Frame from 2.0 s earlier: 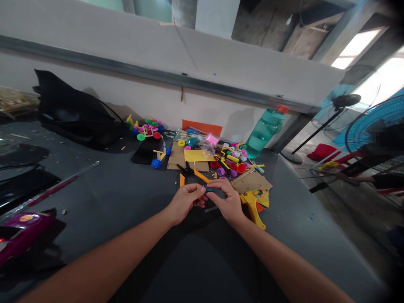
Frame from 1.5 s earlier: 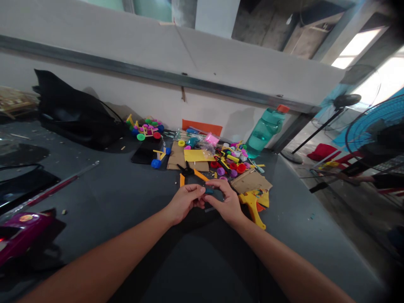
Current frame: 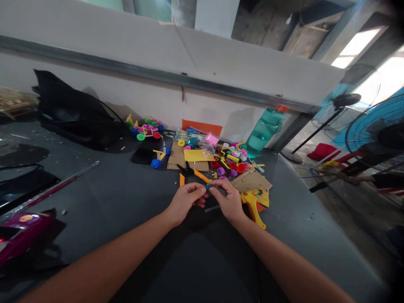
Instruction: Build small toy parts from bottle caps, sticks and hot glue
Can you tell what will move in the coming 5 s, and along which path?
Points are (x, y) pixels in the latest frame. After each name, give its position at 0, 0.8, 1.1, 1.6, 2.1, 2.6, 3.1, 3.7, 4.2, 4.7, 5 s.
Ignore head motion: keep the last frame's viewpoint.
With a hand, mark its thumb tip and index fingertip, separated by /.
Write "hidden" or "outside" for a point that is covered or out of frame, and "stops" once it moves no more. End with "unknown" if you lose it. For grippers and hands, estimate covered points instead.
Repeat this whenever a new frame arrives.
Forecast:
right hand: (212, 188)/(210, 185) (207, 196)/(207, 182) (210, 193)/(206, 187) (209, 192)/(205, 187) (209, 193)/(207, 188) (208, 193)/(205, 188) (211, 190)/(209, 187) (210, 191)/(208, 187) stops

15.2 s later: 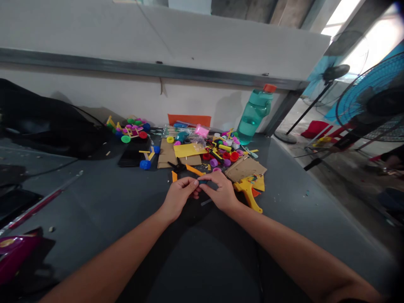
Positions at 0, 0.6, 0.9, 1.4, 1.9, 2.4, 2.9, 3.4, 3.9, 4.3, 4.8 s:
left hand: (199, 181)/(200, 187) (198, 181)/(199, 183) (200, 183)/(199, 180) (200, 182)/(198, 182) (197, 181)/(198, 185) (198, 183)/(200, 175) (199, 183)/(200, 179) (199, 183)/(198, 181) (202, 186)/(198, 185) (203, 187)/(199, 187) (203, 187)/(201, 187)

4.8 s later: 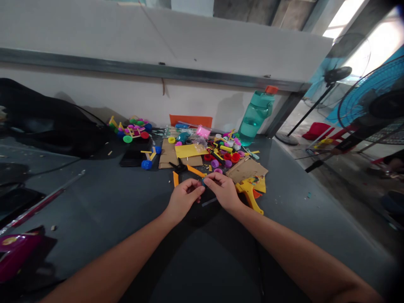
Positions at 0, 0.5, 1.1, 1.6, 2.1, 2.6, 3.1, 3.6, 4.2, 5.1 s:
left hand: (204, 187)/(202, 188) (202, 183)/(201, 185) (202, 185)/(201, 187) (202, 185)/(200, 187) (199, 183)/(200, 187) stops
right hand: (206, 180)/(205, 182) (204, 183)/(202, 178) (203, 183)/(201, 182) (204, 182)/(202, 182) (203, 186)/(200, 180) (201, 189)/(201, 175) (203, 188)/(200, 180) stops

